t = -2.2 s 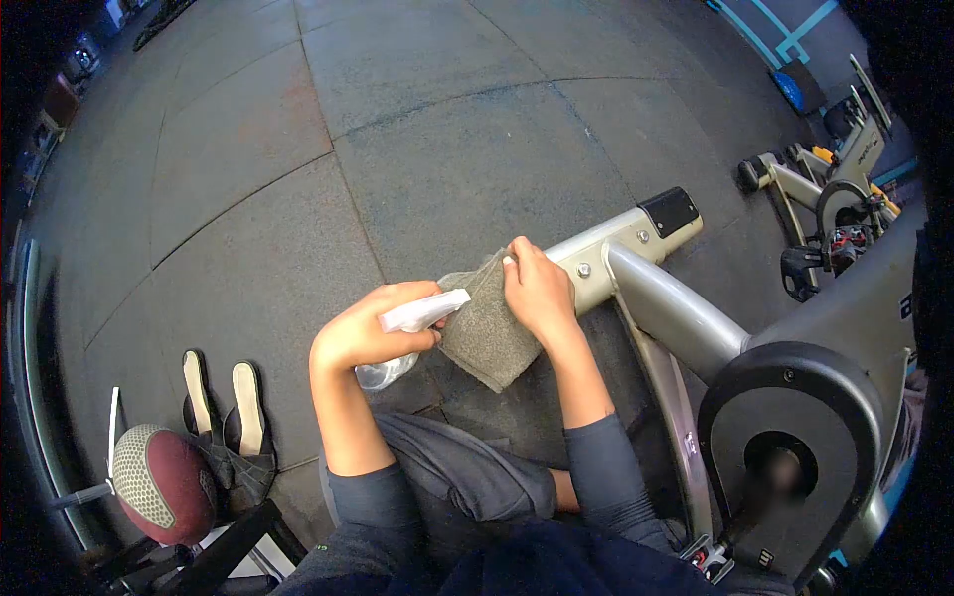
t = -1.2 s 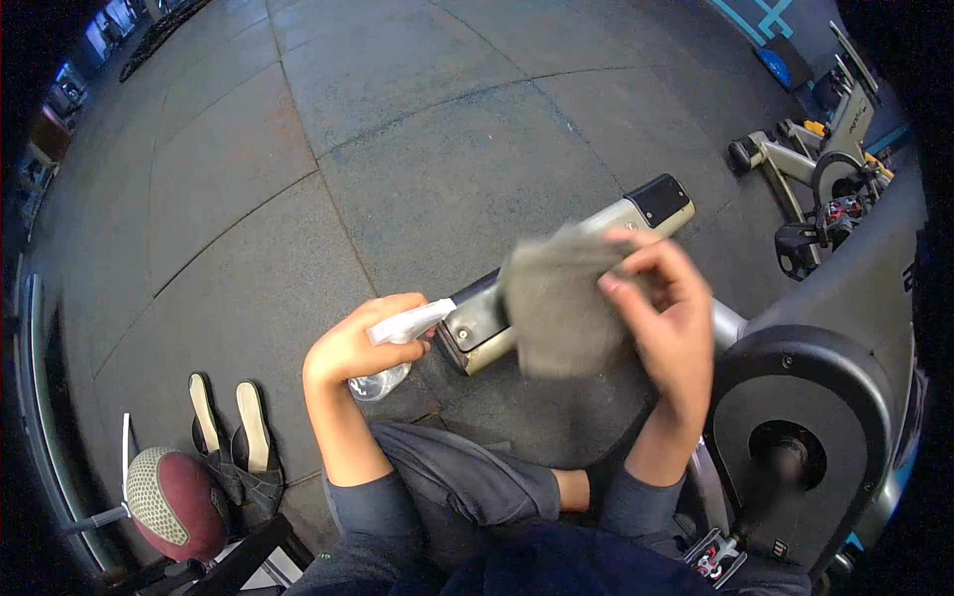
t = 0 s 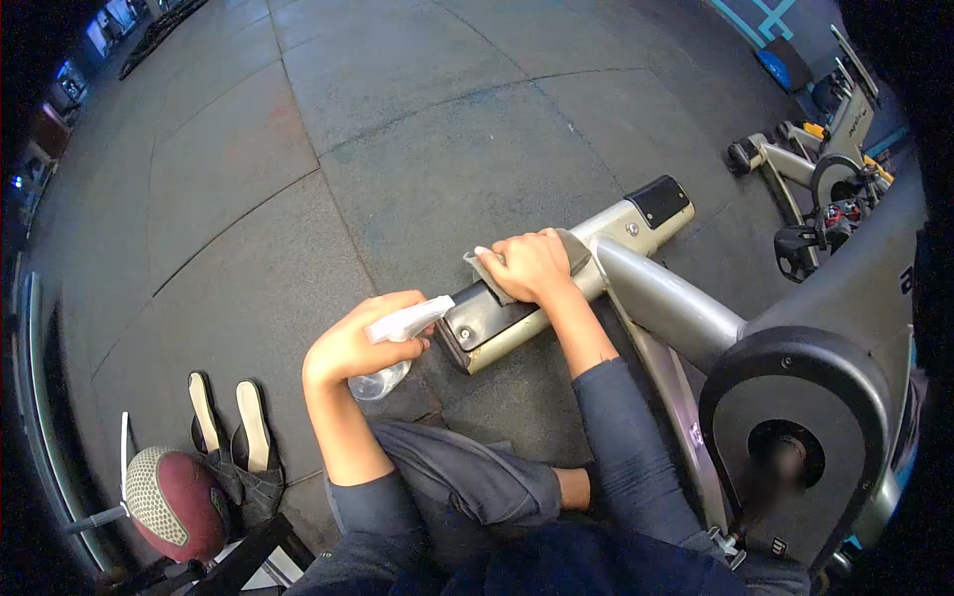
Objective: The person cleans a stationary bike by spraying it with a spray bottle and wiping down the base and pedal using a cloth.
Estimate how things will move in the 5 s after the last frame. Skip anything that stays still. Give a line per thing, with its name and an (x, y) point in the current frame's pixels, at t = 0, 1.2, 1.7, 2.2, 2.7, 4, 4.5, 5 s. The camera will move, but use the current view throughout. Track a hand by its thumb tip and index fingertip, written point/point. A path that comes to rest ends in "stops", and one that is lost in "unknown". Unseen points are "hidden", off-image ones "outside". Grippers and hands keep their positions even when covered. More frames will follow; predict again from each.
folded grey-green cloth: (522, 265) (477, 291) (474, 325) (451, 291) (486, 294) (492, 269) (507, 317) (510, 265)
right hand: (476, 255)/(501, 266) (456, 281)/(467, 270) (432, 348)/(433, 309) (427, 308)/(437, 285) (473, 289)/(481, 255) (477, 257)/(493, 260) (492, 356)/(506, 308) (495, 276)/(506, 246)

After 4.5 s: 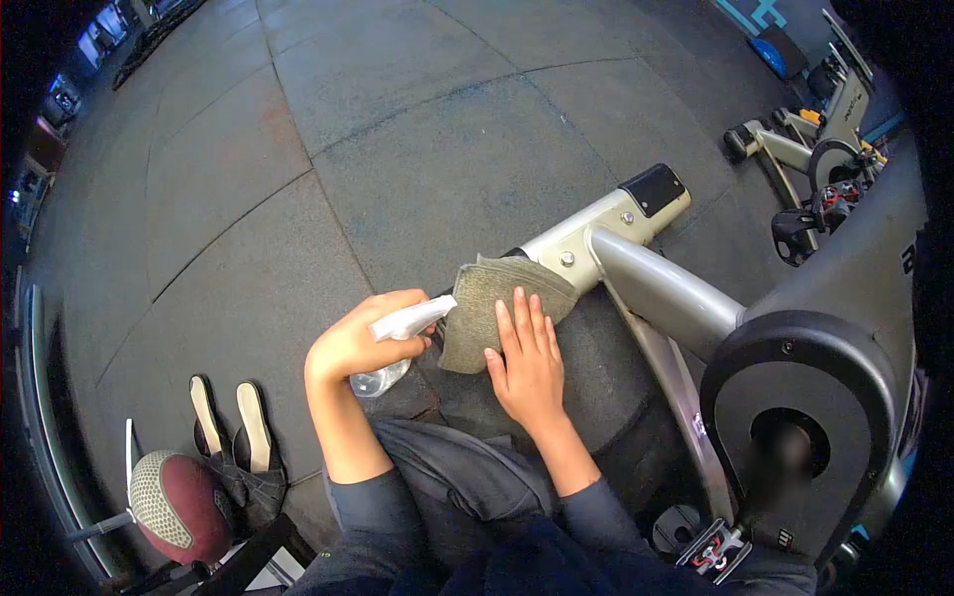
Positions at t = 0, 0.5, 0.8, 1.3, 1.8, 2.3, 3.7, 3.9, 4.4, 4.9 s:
folded grey-green cloth: (501, 310) (504, 258) (504, 272) (511, 275) (547, 294) (541, 236) (521, 309) (524, 332) (516, 332) (516, 322)
right hand: (488, 350)/(500, 301) (488, 269)/(499, 239) (487, 293)/(500, 257) (489, 304)/(505, 262) (528, 317)/(568, 282) (524, 246)/(550, 216) (502, 348)/(529, 304) (480, 355)/(516, 334) (488, 364)/(514, 333) (506, 334)/(535, 300)

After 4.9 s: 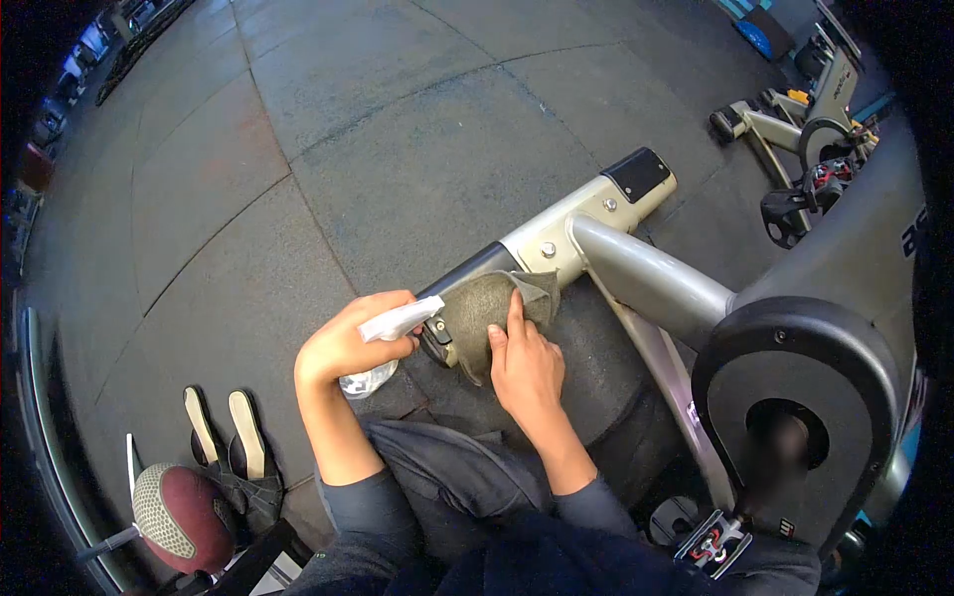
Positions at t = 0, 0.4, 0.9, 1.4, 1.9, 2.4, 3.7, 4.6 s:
clear spray bottle with white nozzle: (379, 355) (376, 355) (377, 354) (367, 342) (366, 346) (361, 343) (367, 344) (370, 346)
folded grey-green cloth: (498, 317) (453, 351) (463, 344) (470, 282) (463, 307) (453, 304) (478, 267) (474, 286)
left hand: (409, 348)/(417, 325) (408, 350)/(411, 329) (410, 349)/(415, 328) (393, 324)/(394, 308) (397, 325)/(395, 309) (391, 319)/(388, 307) (397, 328)/(398, 310) (403, 330)/(402, 309)
right hand: (488, 330)/(517, 294) (439, 380)/(462, 345) (440, 379)/(476, 333) (423, 274)/(437, 256) (429, 343)/(430, 304) (423, 302)/(424, 281) (448, 251)/(469, 246) (447, 282)/(450, 254)

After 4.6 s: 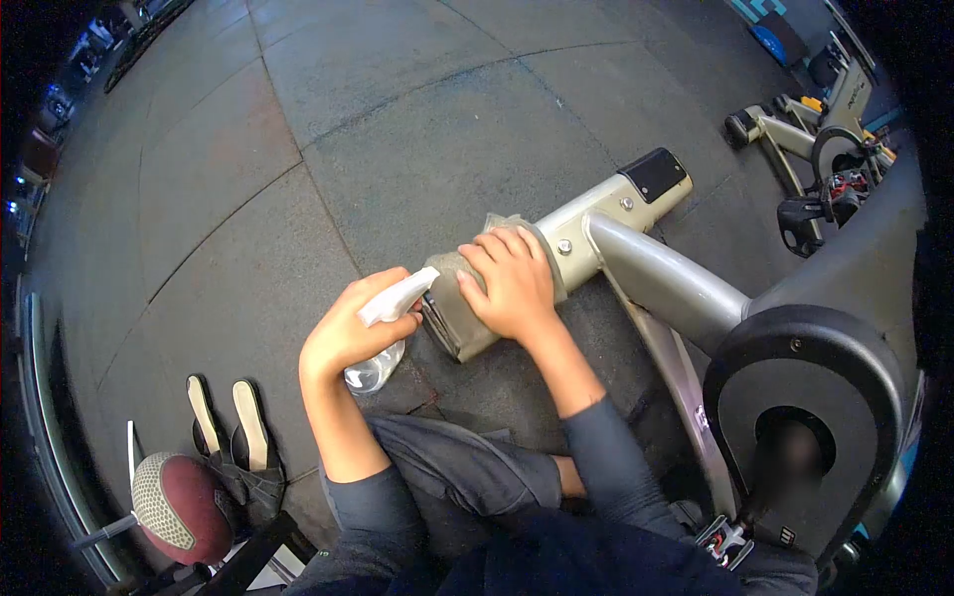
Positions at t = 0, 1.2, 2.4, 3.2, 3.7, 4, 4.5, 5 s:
clear spray bottle with white nozzle: (382, 340) (381, 340) (374, 341) (386, 342) (397, 356) (381, 364) (386, 370) (397, 370)
folded grey-green cloth: (489, 282) (461, 270) (515, 290) (552, 323) (609, 390) (592, 409) (593, 407) (583, 402)
left hand: (416, 324)/(416, 302) (414, 325)/(413, 305) (408, 325)/(408, 304) (418, 323)/(427, 280) (420, 332)/(431, 271) (433, 344)/(452, 273) (431, 342)/(456, 272) (432, 344)/(462, 273)
right hand: (462, 277)/(465, 248) (419, 255)/(443, 251) (509, 299)/(512, 265) (565, 330)/(566, 306) (650, 374)/(620, 342) (630, 381)/(603, 355) (628, 384)/(600, 359) (618, 377)/(588, 354)

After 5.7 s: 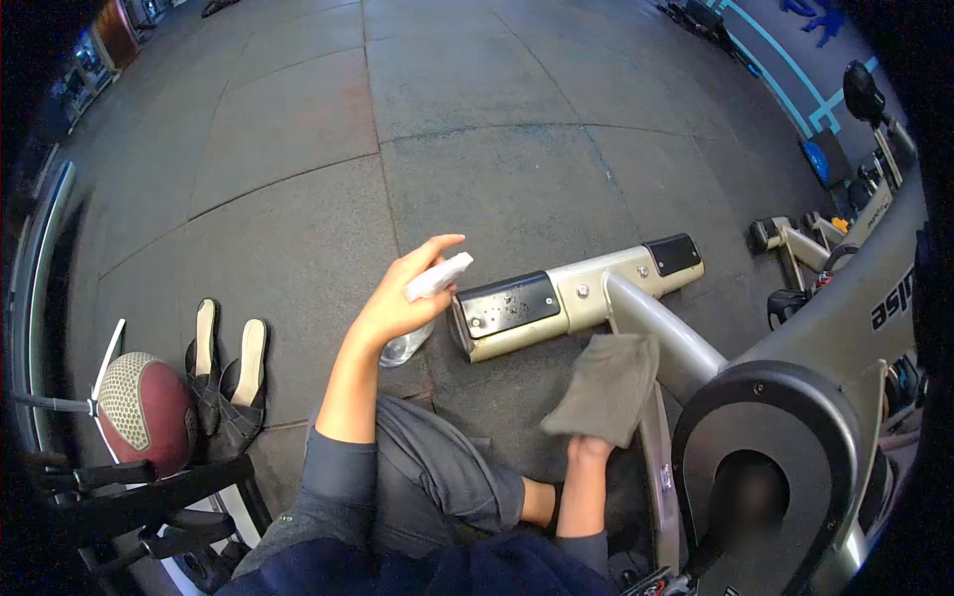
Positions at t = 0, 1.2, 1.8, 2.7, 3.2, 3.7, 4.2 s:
clear spray bottle with white nozzle: (416, 316) (429, 284) (432, 285) (436, 288) (431, 289) (423, 293) (419, 289)
folded grey-green cloth: (605, 389) (523, 293) (510, 301) (505, 315) (511, 294) (505, 309) (513, 288)
left hand: (445, 296)/(462, 241) (449, 246)/(449, 211) (453, 250)/(452, 215) (458, 269)/(466, 230) (450, 265)/(461, 227) (440, 271)/(450, 232) (438, 261)/(444, 223)
right hand: (630, 385)/(624, 356) (490, 287)/(496, 273) (474, 289)/(483, 267) (474, 329)/(482, 290) (478, 292)/(485, 273) (491, 310)/(493, 280) (493, 270)/(500, 272)

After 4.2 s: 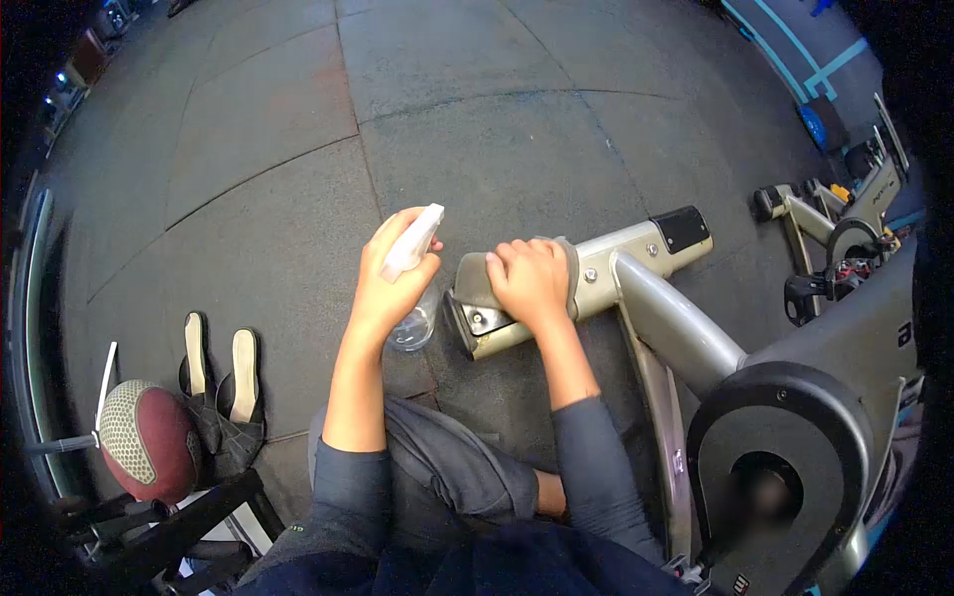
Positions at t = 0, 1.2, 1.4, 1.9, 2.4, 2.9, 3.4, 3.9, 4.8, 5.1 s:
folded grey-green cloth: (514, 276) (485, 301) (482, 326) (480, 289) (484, 318) (481, 304) (483, 298) (526, 298) (533, 306) (535, 269)
right hand: (491, 257)/(499, 258) (441, 312)/(451, 279) (463, 364)/(452, 329) (433, 280)/(453, 275) (454, 354)/(452, 319) (438, 318)/(438, 277) (437, 312)/(446, 272) (499, 308)/(515, 268) (511, 323)/(528, 281) (506, 248)/(519, 255)

